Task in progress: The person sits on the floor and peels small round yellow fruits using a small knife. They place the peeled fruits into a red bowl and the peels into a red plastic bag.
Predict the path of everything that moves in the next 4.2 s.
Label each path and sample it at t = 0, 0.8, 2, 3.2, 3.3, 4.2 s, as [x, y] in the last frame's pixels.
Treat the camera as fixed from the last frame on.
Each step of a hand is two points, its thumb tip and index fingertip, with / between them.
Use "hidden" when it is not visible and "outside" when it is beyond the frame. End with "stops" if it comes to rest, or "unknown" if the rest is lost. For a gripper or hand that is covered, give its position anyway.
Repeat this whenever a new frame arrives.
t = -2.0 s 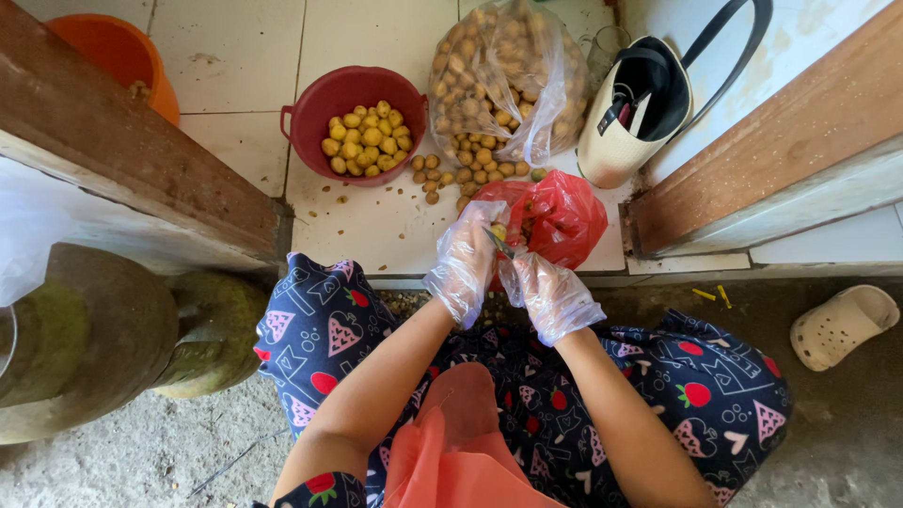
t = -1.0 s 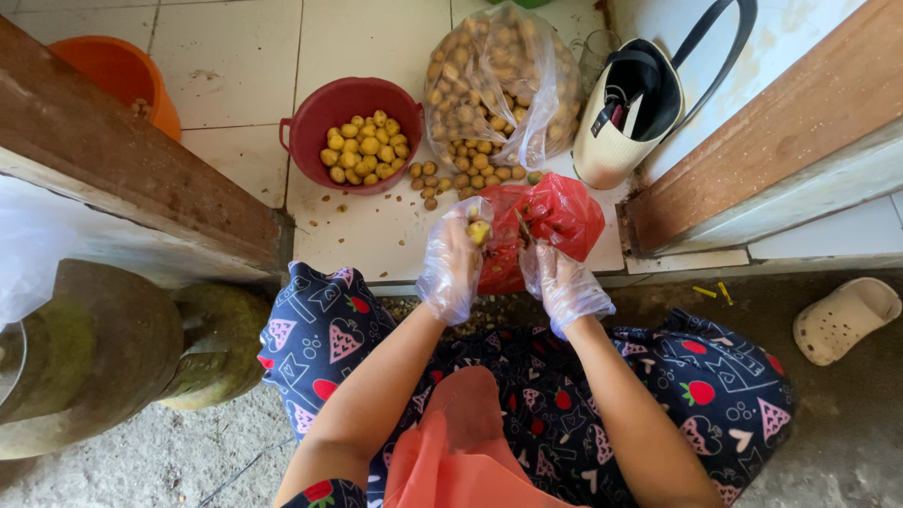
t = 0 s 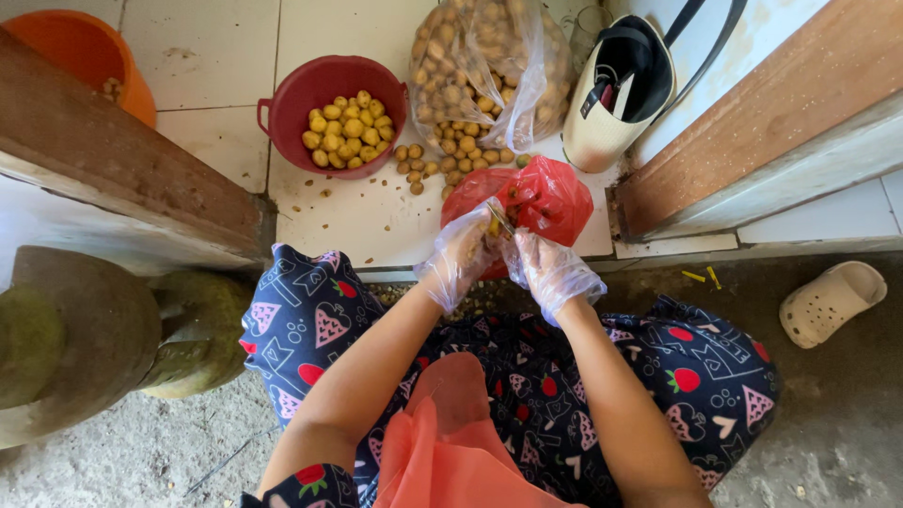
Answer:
small knife: [501, 220] [506, 219] hidden [499, 208] [499, 208] [537, 211]
small round yellow fruit: [492, 224] [491, 229] [465, 225] [486, 217] [485, 216] [493, 213]
left hand: [485, 210]/[500, 203] [482, 214]/[497, 216] [455, 214]/[465, 219] [468, 199]/[486, 199] [469, 201]/[487, 202] [476, 190]/[500, 193]
right hand: [522, 235]/[521, 236] [528, 234]/[525, 241] [513, 239]/[507, 225] [517, 220]/[502, 254] [516, 220]/[502, 253] [558, 225]/[544, 248]

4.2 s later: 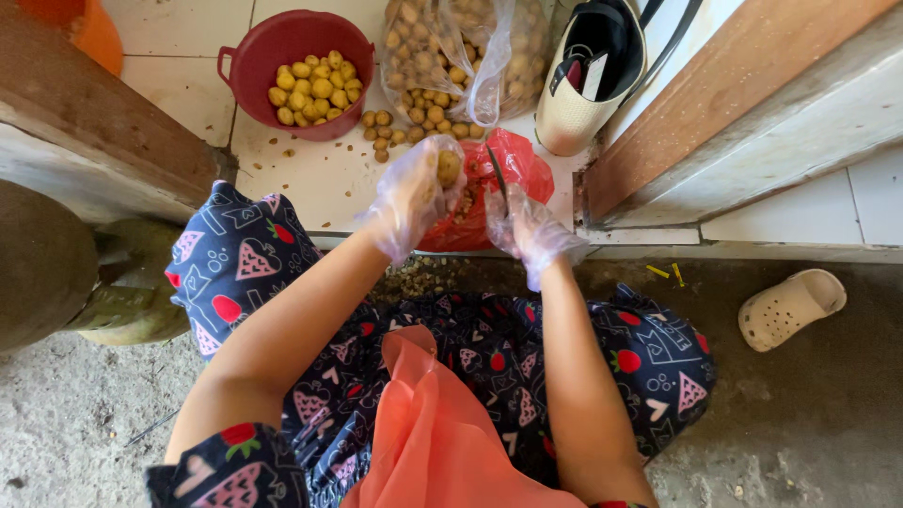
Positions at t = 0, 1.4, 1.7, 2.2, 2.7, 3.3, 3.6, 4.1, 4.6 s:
small knife: [497, 172] [428, 196] [475, 181] [447, 197] [464, 203] [451, 190] [451, 189] [479, 182] [451, 195]
small round yellow fruit: [447, 167] [430, 194] [433, 187] [450, 191] [449, 195] [451, 191] [460, 200] [455, 197] [455, 182]
left hand: [431, 139]/[456, 146] [411, 176]/[439, 196] [415, 170]/[444, 192] [433, 178]/[450, 185] [433, 174]/[458, 184] [447, 200]/[455, 189] [444, 198]/[459, 202] [435, 196]/[438, 191] [441, 172]/[466, 185]
right hand: [515, 187]/[504, 214] [446, 210]/[456, 213] [484, 191]/[474, 204] [465, 212]/[474, 216] [477, 208]/[481, 212] [468, 206]/[475, 209] [468, 208]/[475, 211] [493, 194]/[494, 206] [472, 210]/[481, 215]

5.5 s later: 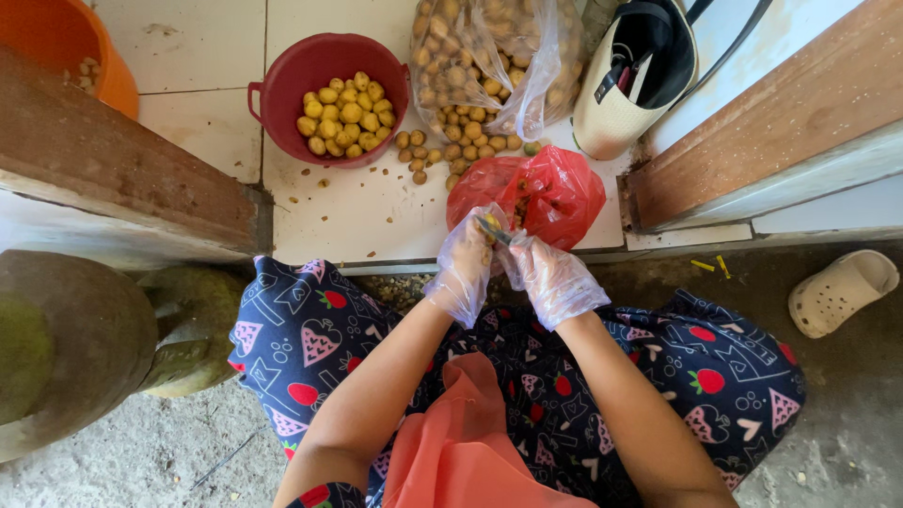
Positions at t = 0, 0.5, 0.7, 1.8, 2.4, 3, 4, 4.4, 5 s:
small knife: [494, 231] [487, 237] [490, 234] [492, 238] [519, 219] [494, 231] [488, 237] [500, 236] [491, 236]
left hand: [473, 223]/[491, 228] [480, 218]/[496, 217] [475, 222]/[494, 224] [470, 216]/[499, 230] [479, 228]/[476, 212] [473, 193]/[500, 212] [485, 229]/[488, 224] [478, 230]/[471, 201] [475, 210]/[477, 200]
right hand: [514, 248]/[519, 244] [509, 254]/[517, 254] [511, 254]/[518, 253] [513, 250]/[521, 257] [536, 235]/[536, 239] [517, 250]/[520, 254] [509, 256]/[521, 256] [513, 249]/[522, 250] [510, 252]/[515, 254]

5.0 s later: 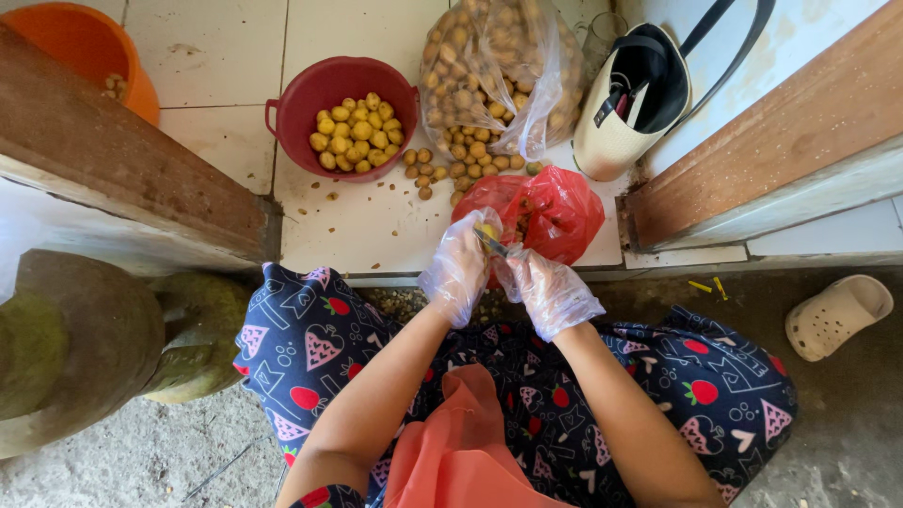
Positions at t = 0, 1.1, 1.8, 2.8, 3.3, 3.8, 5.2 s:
small knife: [492, 244] [495, 242] [490, 244] [497, 244] [492, 240] [499, 238] [522, 225]
small round yellow fruit: [487, 234] [485, 235] [484, 230] [481, 226] [485, 232] [486, 236] [465, 227]
left hand: [478, 219]/[480, 210] [473, 221]/[484, 241] [470, 220]/[486, 226] [463, 208]/[488, 218] [468, 211]/[492, 217] [469, 212]/[492, 220] [441, 203]/[467, 210]
right hand: [511, 260]/[516, 262] [513, 258]/[520, 261] [511, 261]/[515, 266] [510, 255]/[513, 256] [512, 257]/[510, 257] [517, 253]/[515, 253] [538, 241]/[535, 250]

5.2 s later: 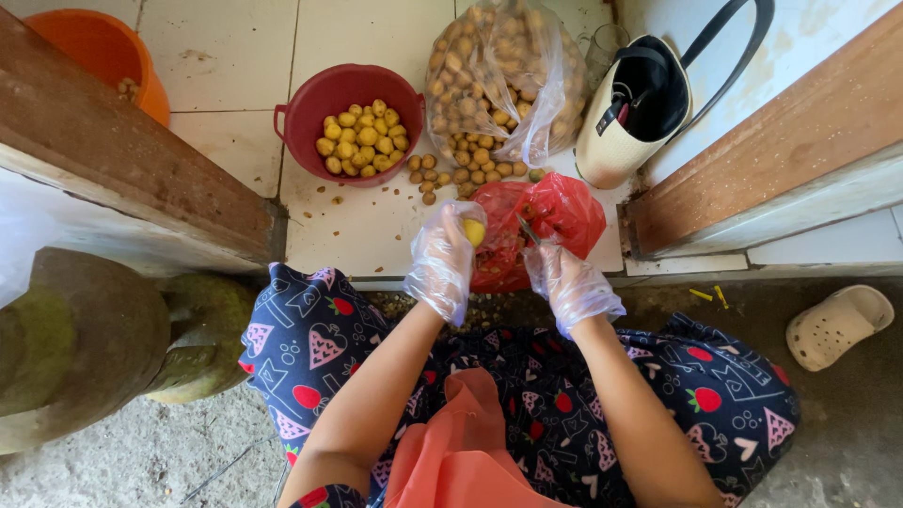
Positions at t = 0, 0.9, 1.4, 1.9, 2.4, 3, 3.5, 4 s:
small knife: [529, 231] [520, 239] [492, 250] [500, 247] [505, 247] [526, 241] [534, 212] [581, 185]
small round yellow fruit: [473, 231] [484, 236] [492, 236] [491, 241] [496, 240] [503, 247] [397, 191] hidden
left hand: [451, 207]/[475, 215] [460, 210]/[487, 225] [473, 219]/[501, 232] [486, 231]/[501, 234] [492, 229]/[496, 220] [494, 252]/[492, 218] [391, 157]/[389, 153] [434, 148]/[435, 151]
right hand: [545, 247]/[541, 256] [536, 252]/[536, 255] [513, 266]/[518, 266] [518, 262]/[528, 264] [520, 263]/[525, 265] [539, 253]/[536, 255] [550, 231]/[546, 237] [586, 206]/[586, 216]

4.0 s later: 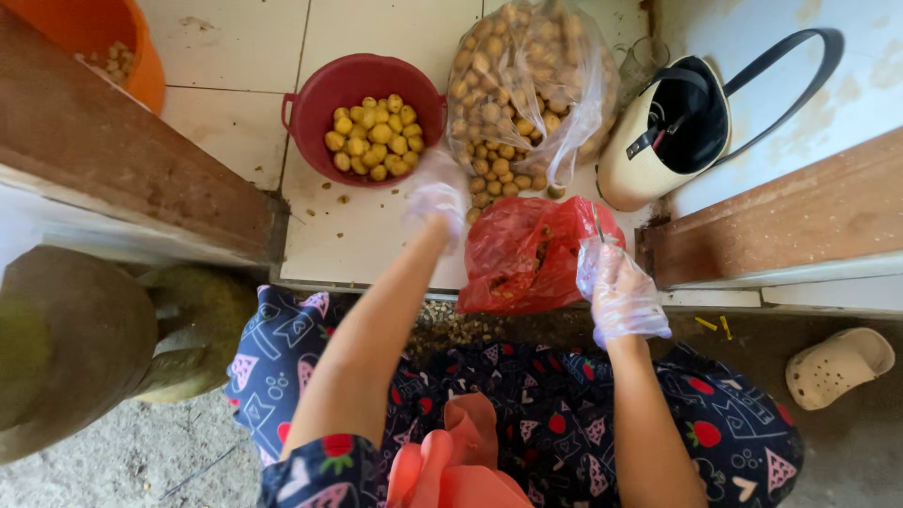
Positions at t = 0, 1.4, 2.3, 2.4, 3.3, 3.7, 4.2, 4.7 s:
small knife: [598, 226] [598, 236] [607, 240] [614, 235] [626, 233] [578, 236] [496, 294] [486, 289]
small round yellow-brown fruit: hidden hidden hidden hidden hidden [505, 261] [474, 277] [482, 280]
red plastic bag: [536, 254] [536, 254] [536, 254] [536, 254] [500, 252] [496, 271] stops
left hand: [443, 160]/[443, 162] [543, 217]/[542, 216] [536, 224]/[532, 221] [553, 220]/[551, 212] [478, 239]/[473, 242] [505, 248]/[512, 258] [457, 270]/[479, 275] [480, 278]/[476, 268]
right hand: [603, 250]/[599, 256] [603, 258]/[602, 275] [615, 260]/[610, 273] [623, 257]/[618, 270] [635, 253]/[625, 261] [590, 259]/[583, 268] [523, 305]/[521, 305] [504, 309]/[509, 301]

